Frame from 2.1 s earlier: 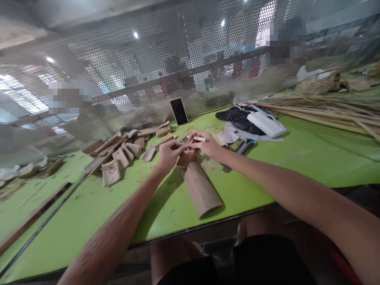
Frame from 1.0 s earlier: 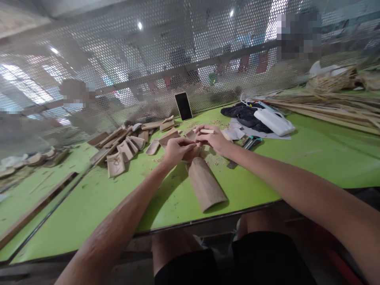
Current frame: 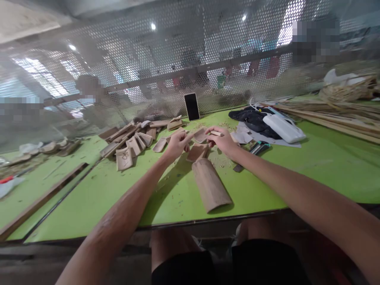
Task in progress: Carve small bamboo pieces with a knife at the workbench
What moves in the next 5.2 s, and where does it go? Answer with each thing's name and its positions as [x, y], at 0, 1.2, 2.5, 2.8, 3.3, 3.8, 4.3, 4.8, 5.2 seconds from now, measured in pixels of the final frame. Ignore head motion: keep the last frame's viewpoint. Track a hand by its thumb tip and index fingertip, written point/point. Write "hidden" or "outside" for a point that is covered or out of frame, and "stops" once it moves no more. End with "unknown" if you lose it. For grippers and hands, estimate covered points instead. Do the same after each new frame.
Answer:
short pale bamboo stick: [216, 133] [226, 112] [175, 118] [168, 119] [191, 133] [201, 136] [204, 136] [207, 137] [206, 137]
thin bamboo sliver: [190, 137] [212, 118] hidden hidden [180, 139] [193, 136] [192, 135] [197, 135] [195, 135]
left hand: [195, 134]/[187, 144] [216, 119]/[213, 117] [149, 151]/[156, 151] [166, 158]/[170, 160] [182, 145]/[182, 147] [196, 137]/[195, 140] [190, 138]/[192, 136] [197, 138]/[197, 138] [195, 139]/[195, 141]
right hand: [207, 138]/[206, 135] [227, 116]/[221, 118] [179, 118]/[175, 114] [170, 123]/[164, 118] [185, 137]/[184, 136] [198, 135]/[192, 135] [204, 138]/[197, 133] stops

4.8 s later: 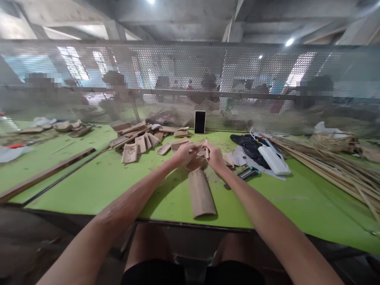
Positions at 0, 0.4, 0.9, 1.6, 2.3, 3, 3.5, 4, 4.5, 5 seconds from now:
teal and black utility knife: [245, 173] [245, 173] [245, 173] [245, 173] [245, 173] [245, 173] [245, 173] [245, 173] [242, 161] [211, 153]
short pale bamboo stick: [207, 153] [207, 152] [206, 151] [208, 151] [211, 150] [206, 152] [201, 150] [195, 163] stops

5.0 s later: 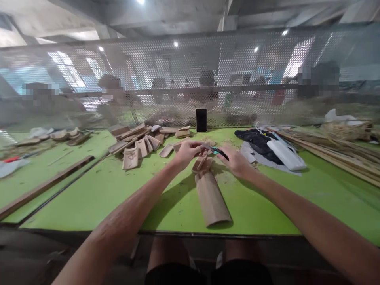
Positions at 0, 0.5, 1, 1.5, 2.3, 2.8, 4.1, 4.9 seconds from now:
teal and black utility knife: [218, 152] [223, 153] [222, 153] [222, 154] [224, 153] [226, 152] [227, 154] [230, 156]
thin bamboo sliver: [204, 146] [206, 147] [205, 147] [205, 148] [206, 148] [206, 149] [213, 152] [215, 153]
left hand: [207, 147]/[208, 147] [210, 148]/[209, 149] [209, 147]/[209, 148] [209, 148]/[207, 149] [207, 149]/[204, 149] [206, 149]/[203, 149] [213, 153]/[211, 153] [216, 153]/[213, 153]
right hand: [217, 154]/[215, 152] [218, 154]/[216, 155] [218, 154]/[217, 155] [218, 154]/[217, 155] [219, 154]/[217, 150] [219, 153]/[217, 149] [227, 154]/[220, 152] [223, 158]/[219, 156]

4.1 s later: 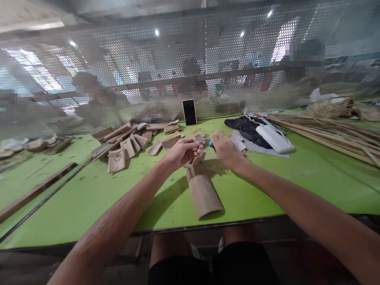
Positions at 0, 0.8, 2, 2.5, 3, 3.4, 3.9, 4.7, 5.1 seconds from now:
teal and black utility knife: [210, 143] [211, 145] [224, 141] [223, 140] [224, 139] [221, 139] [217, 138] [215, 144] [214, 145]
thin bamboo sliver: [201, 143] [202, 144] [207, 145] stops
left hand: [201, 144]/[198, 145] [203, 143]/[200, 144] [211, 150]/[207, 152] [206, 150]/[206, 150] [203, 147]/[203, 148] [208, 151]/[207, 153] [208, 150]/[207, 149] [203, 150]/[205, 151] [203, 152]/[205, 152]
right hand: [216, 143]/[209, 143] [212, 148]/[209, 147] [210, 143]/[209, 142] [211, 143]/[213, 145] [212, 141]/[215, 142] [211, 142]/[214, 144] [210, 143]/[212, 144] [208, 147]/[213, 150] [208, 148]/[212, 150]

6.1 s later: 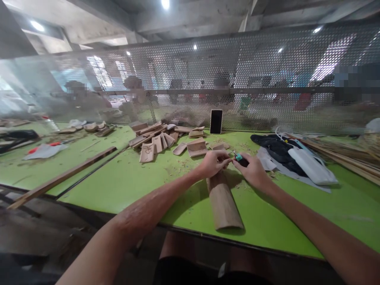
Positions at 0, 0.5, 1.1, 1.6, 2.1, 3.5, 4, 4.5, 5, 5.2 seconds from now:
left hand: [234, 161]/[230, 164] [230, 164]/[230, 166] [228, 163]/[231, 164] [228, 163]/[228, 165] [229, 160]/[230, 162] [228, 163]/[228, 166] stops

